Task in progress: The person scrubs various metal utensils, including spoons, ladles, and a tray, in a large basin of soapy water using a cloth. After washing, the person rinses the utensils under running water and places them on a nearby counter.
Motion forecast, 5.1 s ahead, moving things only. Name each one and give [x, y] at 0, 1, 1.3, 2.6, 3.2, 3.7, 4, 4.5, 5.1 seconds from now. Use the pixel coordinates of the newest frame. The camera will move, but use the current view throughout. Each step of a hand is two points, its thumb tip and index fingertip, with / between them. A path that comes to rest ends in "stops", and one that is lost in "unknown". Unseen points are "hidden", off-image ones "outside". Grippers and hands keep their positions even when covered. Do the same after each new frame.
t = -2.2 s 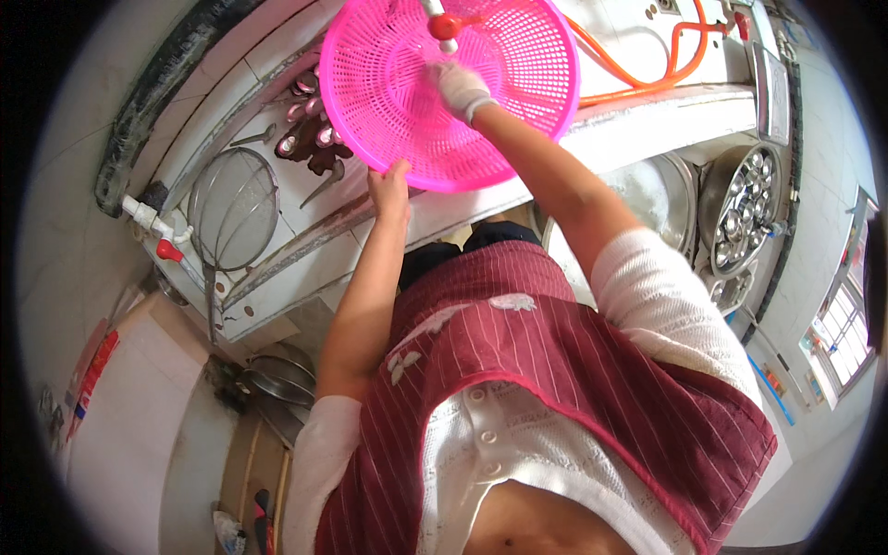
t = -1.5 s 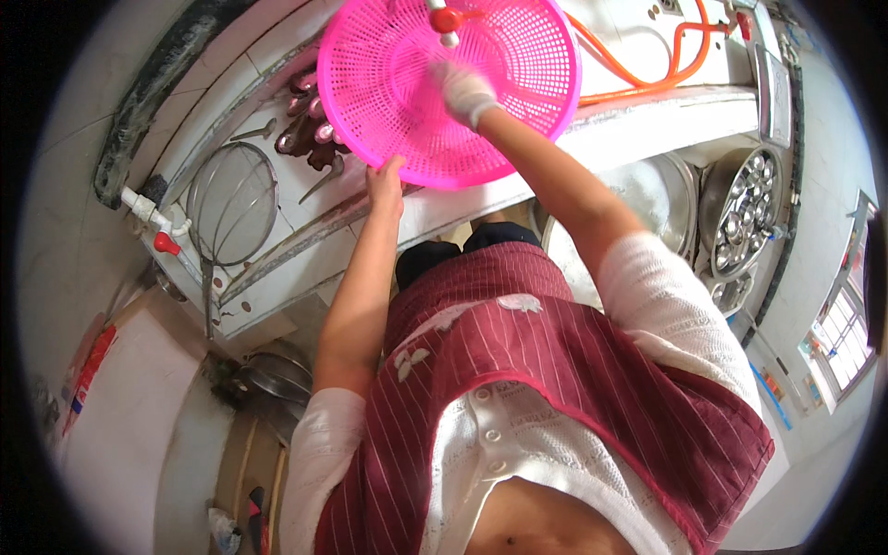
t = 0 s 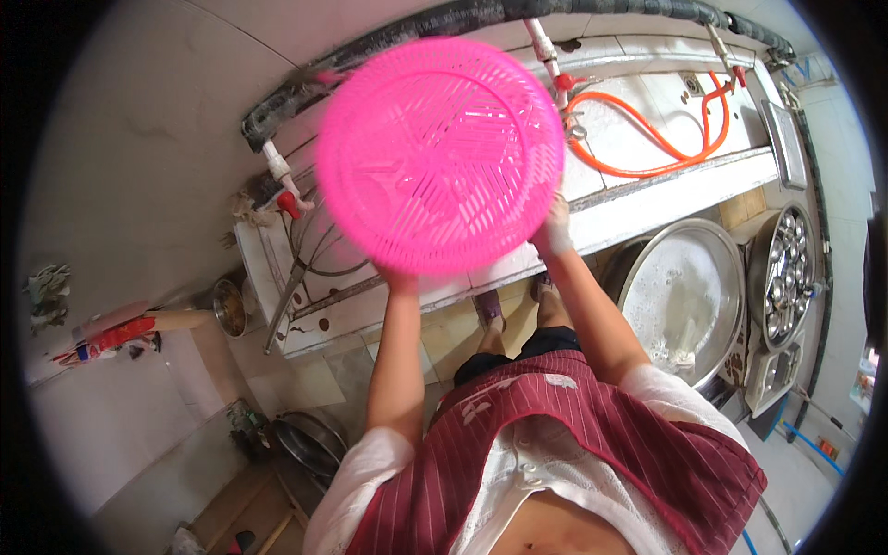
pink plastic colander: [440, 155] [500, 196] [443, 229] [475, 252] [318, 325] [324, 322] [375, 280] stops
handful of metal spoons: hidden hidden [527, 118] [527, 118] [527, 118] [527, 118] [521, 123] [540, 122] [557, 142]
left hand: [387, 227]/[394, 216] [424, 248]/[441, 251] [357, 264]/[389, 257] [408, 303]/[411, 294] [333, 392]/[330, 381] [341, 403]/[354, 392] [416, 393]/[419, 403] [448, 172]/[442, 160] [451, 108]/[461, 84]
right hand: [556, 175]/[528, 176] [601, 213]/[576, 208] [528, 282]/[528, 264] [552, 261]/[556, 221] [561, 79]/[570, 74] [559, 136]/[564, 130] [501, 164]/[503, 127] [561, 110]/[562, 95] [558, 131]/[567, 113]

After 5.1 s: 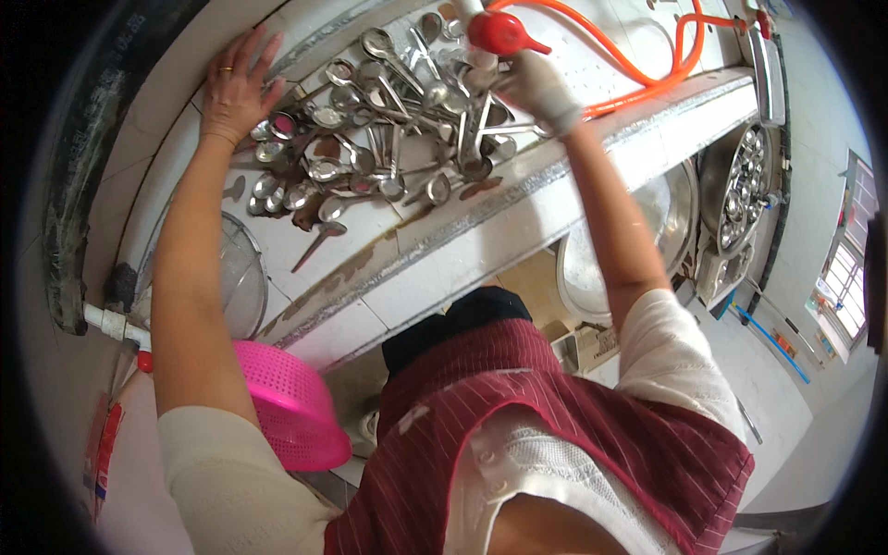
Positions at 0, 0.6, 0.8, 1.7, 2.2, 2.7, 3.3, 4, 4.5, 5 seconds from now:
handful of metal spoons: [465, 94] [420, 104] [405, 92] [434, 127] [647, 231] hidden hidden hidden hidden hidden
handful of metal spoons: hidden hidden hidden hidden [461, 2] outside [414, 116] [479, 92] [446, 52] [420, 40]
left hand: [278, 78]/[282, 39] [275, 72]/[274, 35] [276, 72]/[275, 34] [273, 75]/[270, 37] stops
right hand: [465, 75]/[477, 39] [409, 70]/[459, 62] [397, 83]/[420, 73] [435, 109]/[423, 113] [631, 220]/[622, 210] [482, 23]/outside [414, 121]/[406, 109] [466, 70]/[476, 51] [453, 64]/[446, 48] [398, 56]/[428, 42]

